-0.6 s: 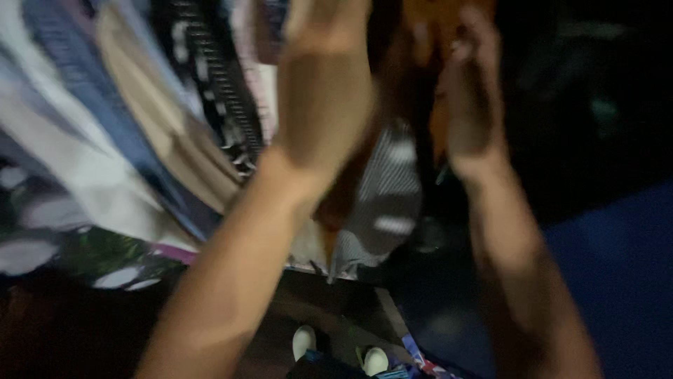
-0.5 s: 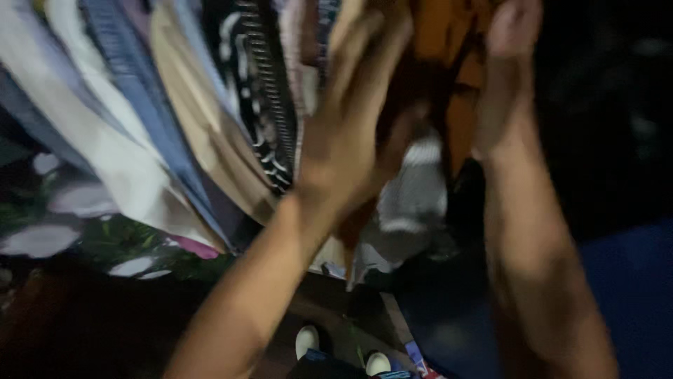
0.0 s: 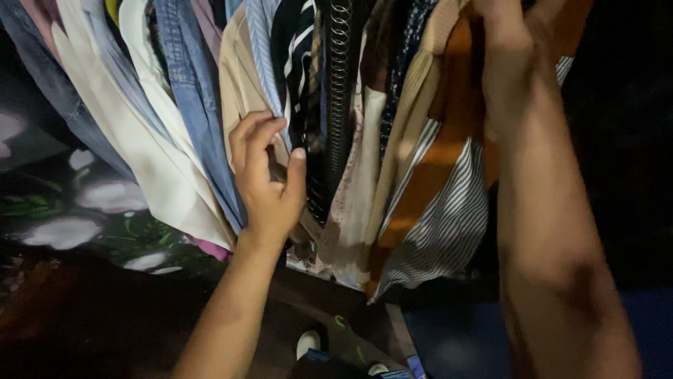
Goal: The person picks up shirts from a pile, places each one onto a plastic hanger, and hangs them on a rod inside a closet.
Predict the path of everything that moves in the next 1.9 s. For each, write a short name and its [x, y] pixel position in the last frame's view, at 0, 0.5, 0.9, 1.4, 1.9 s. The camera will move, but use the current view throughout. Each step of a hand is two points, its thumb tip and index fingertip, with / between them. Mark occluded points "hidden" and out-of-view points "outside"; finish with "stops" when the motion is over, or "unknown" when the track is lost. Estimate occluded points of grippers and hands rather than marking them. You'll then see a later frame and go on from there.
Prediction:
orange shirt with striped panels: [447, 168] [491, 187] [469, 180] [466, 145] [466, 145]
left hand: [298, 152]/[283, 124] [307, 147]/[288, 115] [304, 145]/[285, 114] [318, 217]/[296, 179] [271, 310]/[233, 287]
right hand: outside [504, 18]/outside [466, 33]/outside [410, 154]/[459, 103] [306, 288]/[309, 243]

